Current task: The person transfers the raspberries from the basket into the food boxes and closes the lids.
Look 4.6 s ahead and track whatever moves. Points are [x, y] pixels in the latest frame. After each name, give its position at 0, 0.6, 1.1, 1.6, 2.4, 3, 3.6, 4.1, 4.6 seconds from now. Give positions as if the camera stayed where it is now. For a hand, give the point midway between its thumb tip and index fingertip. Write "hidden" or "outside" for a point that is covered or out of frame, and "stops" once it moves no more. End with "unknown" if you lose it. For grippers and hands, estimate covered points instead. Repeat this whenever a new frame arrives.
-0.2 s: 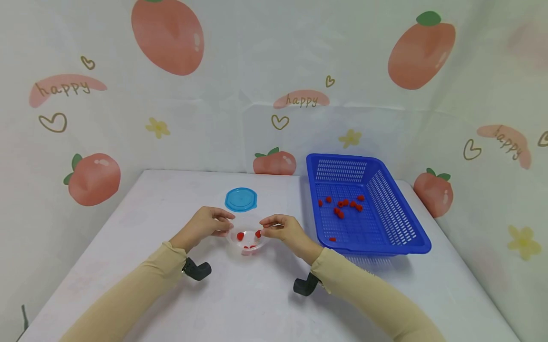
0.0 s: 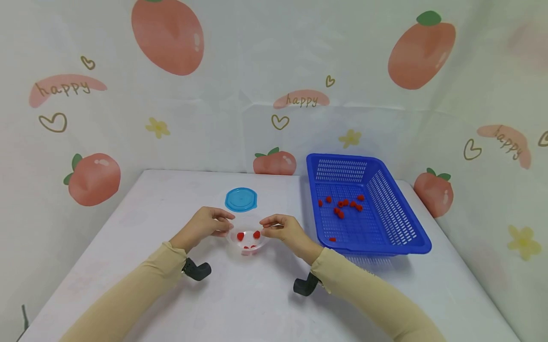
red raspberry: [341, 216] [341, 216] [341, 216] [341, 216] [341, 216] [341, 215] [341, 214] [341, 213] [338, 203]
right hand: [258, 229] [261, 223] [295, 191] [335, 168] [341, 195] [339, 213] [338, 215] [340, 213] [335, 205]

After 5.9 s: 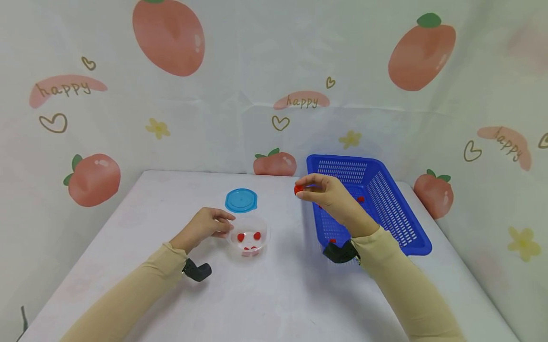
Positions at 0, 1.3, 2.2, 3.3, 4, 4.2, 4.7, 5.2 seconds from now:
red raspberry: [298, 189] [264, 230] [264, 230] [259, 243] stops
right hand: [294, 192] [260, 233] [258, 232] [261, 231] [299, 193] [317, 179] [336, 171] [336, 186]

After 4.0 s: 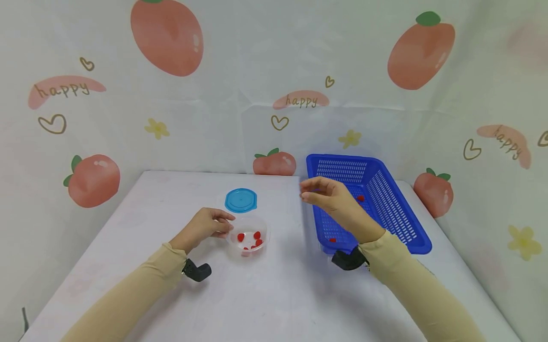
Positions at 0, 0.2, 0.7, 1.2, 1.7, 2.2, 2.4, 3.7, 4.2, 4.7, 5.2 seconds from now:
red raspberry: [337, 212] [337, 212] [337, 212] [337, 212] [337, 212] [337, 212] [337, 212] [337, 209] [334, 194] [333, 175] [313, 182]
right hand: [299, 193] [316, 179] [335, 170] [336, 186] [336, 198] [334, 205] [335, 206] [334, 212] [332, 195] [332, 175] [311, 184]

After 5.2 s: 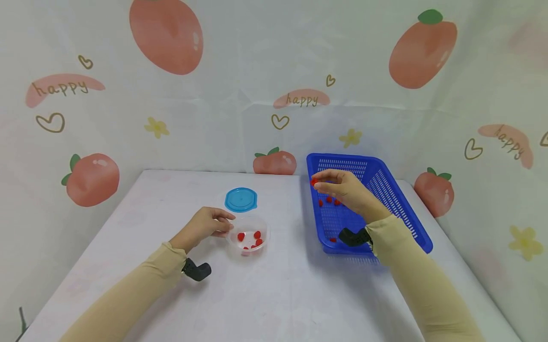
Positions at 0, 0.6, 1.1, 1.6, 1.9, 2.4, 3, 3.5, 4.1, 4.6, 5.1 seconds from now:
red raspberry: [314, 181] [279, 204] [266, 219] [264, 230] [260, 236] stops
right hand: [312, 183] [277, 206] [263, 222] [260, 233] [259, 234] [260, 234] [260, 234] [264, 222] [335, 159] [359, 177] [357, 200]

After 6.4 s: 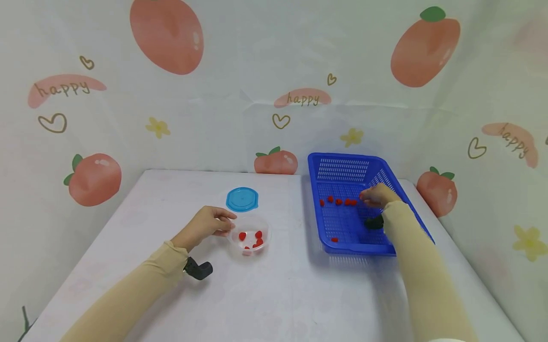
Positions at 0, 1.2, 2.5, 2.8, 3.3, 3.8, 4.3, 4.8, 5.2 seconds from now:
red raspberry: [363, 197] [334, 171] [271, 212] [267, 222] [264, 228] [264, 229] [263, 230] [245, 240] [245, 240]
right hand: [360, 198] [332, 171] [268, 215] [262, 224] [260, 231] [259, 234] [259, 234] [259, 233] [264, 223]

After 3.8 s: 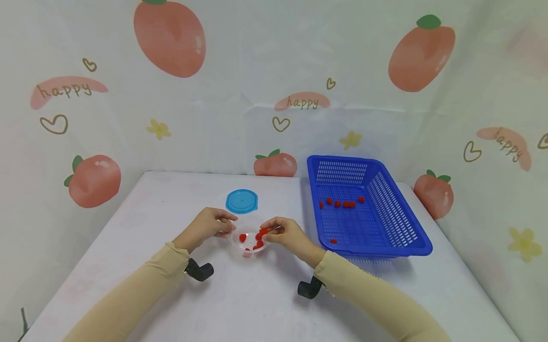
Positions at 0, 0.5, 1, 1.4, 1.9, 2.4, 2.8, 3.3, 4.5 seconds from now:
red raspberry: [264, 231] [262, 232] [245, 242] stops
right hand: [259, 235] [259, 235] [259, 234] [264, 224] [309, 179] [351, 158] [357, 173] [351, 189] [351, 208]

